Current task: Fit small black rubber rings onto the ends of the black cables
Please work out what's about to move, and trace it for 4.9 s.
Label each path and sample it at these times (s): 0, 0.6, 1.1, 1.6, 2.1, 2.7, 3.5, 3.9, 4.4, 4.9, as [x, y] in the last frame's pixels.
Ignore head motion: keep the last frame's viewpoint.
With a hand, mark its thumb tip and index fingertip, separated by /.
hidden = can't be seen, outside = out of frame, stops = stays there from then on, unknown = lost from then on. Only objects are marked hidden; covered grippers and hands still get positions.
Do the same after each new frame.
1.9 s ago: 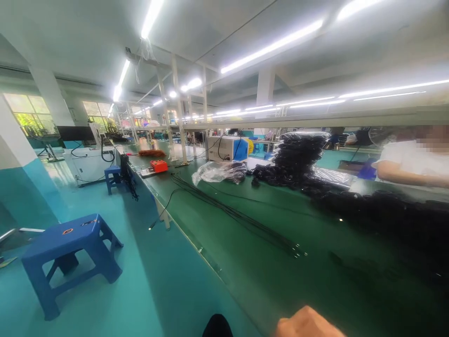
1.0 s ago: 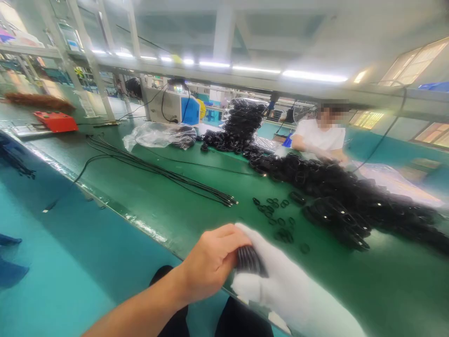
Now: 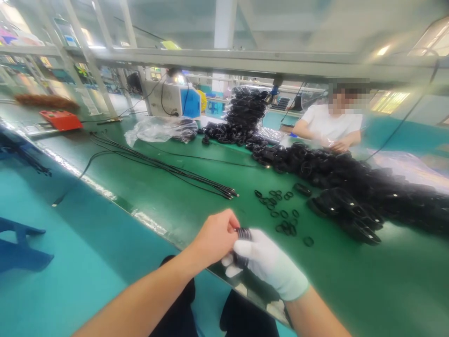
coiled black cable: [243, 245] [241, 247] [312, 215] [301, 215] [299, 223] [275, 224] [281, 236] [279, 228] [265, 231] [266, 227]
small black rubber ring: hidden hidden hidden [268, 210] [274, 223] [257, 231] [264, 249] hidden hidden hidden
left hand: [235, 235]/[238, 231] [230, 235]/[239, 239] [252, 212]/[252, 216] [268, 212]/[264, 219] [262, 214]/[261, 223] [251, 240]/[261, 222] [249, 242]/[252, 254] [263, 214]/[270, 204] [253, 216]/[268, 215] [259, 217]/[269, 210]
right hand: [234, 244]/[225, 247] [233, 261]/[230, 259] [312, 206]/[296, 202] [292, 208]/[288, 203] [302, 231]/[278, 219] [265, 233]/[259, 211] [276, 255]/[262, 224] [274, 245]/[259, 216] [274, 226]/[256, 226] [269, 211]/[250, 219]

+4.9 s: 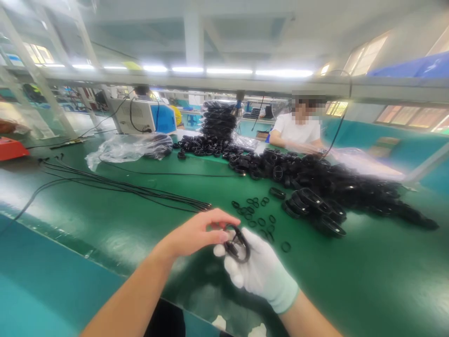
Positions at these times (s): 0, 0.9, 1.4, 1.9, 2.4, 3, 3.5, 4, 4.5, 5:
coiled black cable: [238, 245] [229, 245] [225, 253] [229, 247] [226, 242] [295, 203] [280, 184] hidden hidden hidden
left hand: [229, 236]/[240, 226] [230, 247]/[226, 253] [216, 235]/[227, 234] [220, 232]/[231, 227] [220, 245]/[230, 228] [205, 222]/[206, 219] [205, 225]/[209, 225] [203, 226]/[207, 231] [174, 222]/[178, 222] [175, 233]/[176, 233]
right hand: [240, 226]/[222, 239] [226, 258]/[219, 238] [225, 261]/[215, 243] [231, 250]/[221, 241] [227, 253]/[219, 239] [288, 210]/[291, 198] [277, 183]/[280, 178] [289, 168]/[291, 165] [217, 242]/[217, 234] [222, 231]/[223, 225]

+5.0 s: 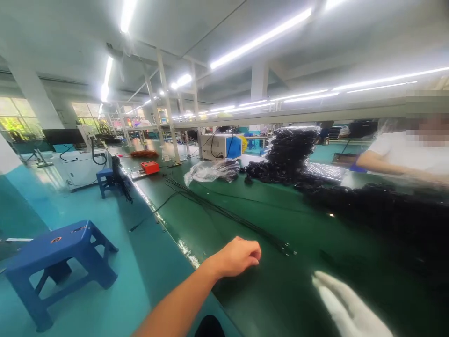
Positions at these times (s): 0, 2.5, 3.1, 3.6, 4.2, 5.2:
black cable with plugs: [181, 193] [248, 232] [210, 201] [222, 200] [227, 221] [233, 234]
right hand: [316, 281]/[311, 272] [329, 307]/[319, 289] [327, 314]/[307, 330] [331, 312]/[312, 325] [416, 284]/[393, 280] [383, 307]/[341, 293]

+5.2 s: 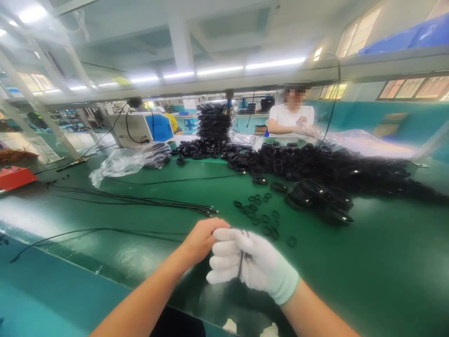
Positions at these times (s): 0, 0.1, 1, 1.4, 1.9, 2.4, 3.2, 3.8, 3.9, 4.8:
black cable with plugs: [130, 232] [152, 237] [244, 257] [242, 246] [230, 288] [242, 243] [230, 267] [226, 268] [222, 278] [179, 317]
right hand: [241, 235]/[223, 238] [249, 219]/[236, 220] [247, 238]/[223, 228] [240, 225]/[230, 216] [222, 270]/[207, 275] [240, 224]/[230, 216] [225, 247]/[214, 239] [218, 254]/[211, 246] [216, 262]/[207, 258] outside

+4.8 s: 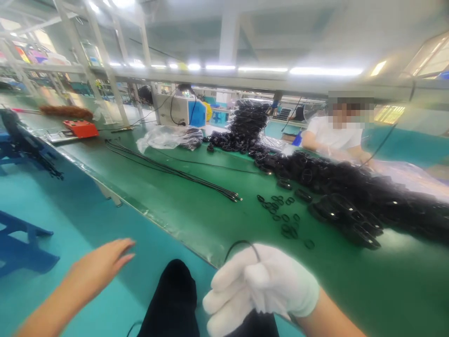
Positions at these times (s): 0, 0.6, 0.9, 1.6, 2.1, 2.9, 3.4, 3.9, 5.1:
black cable with plugs: [240, 243] [270, 264] [271, 255] [261, 260] [244, 280] [242, 281] [246, 260] [249, 259] [257, 256]
left hand: [149, 247]/[154, 242] [266, 248]/[269, 255] [264, 242]/[266, 248] [239, 278]/[238, 284] [236, 232]/[237, 239] [237, 237]/[234, 242] [231, 263]/[228, 270] [229, 250]/[228, 268] [227, 257]/[229, 269]
right hand: [253, 269]/[220, 277] [285, 247]/[235, 275] [282, 261]/[256, 283] [269, 214]/[252, 211] [244, 262]/[214, 259] [255, 271]/[239, 261] [243, 244]/[230, 236] unknown

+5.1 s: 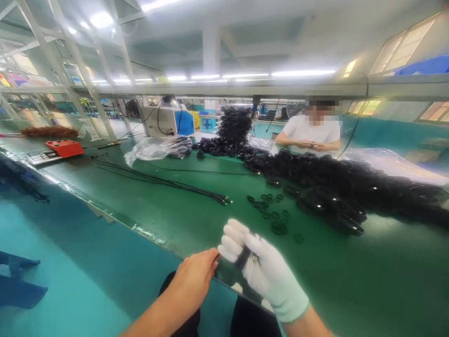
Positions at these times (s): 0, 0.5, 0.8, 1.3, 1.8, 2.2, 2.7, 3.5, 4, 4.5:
black cable with plugs: [243, 256] [244, 257] [239, 273] [246, 282] [228, 264] [229, 272] [233, 275] [237, 241] [240, 247] [240, 246]
left hand: [217, 261]/[220, 274] [228, 262]/[224, 272] [236, 261]/[232, 255] [238, 254]/[237, 253] [226, 262]/[226, 258] [222, 267]/[231, 263] [235, 270]/[244, 271] [227, 237]/[242, 231] [233, 239]/[239, 229] [231, 237]/[233, 234]
right hand: [248, 236]/[237, 226] [238, 242]/[230, 234] [235, 267]/[218, 262] [246, 269]/[233, 272] [227, 286]/[212, 298] [219, 263]/[221, 267] [235, 252]/[227, 269] [228, 262]/[220, 244] [233, 246]/[222, 245] [231, 248]/[223, 251]

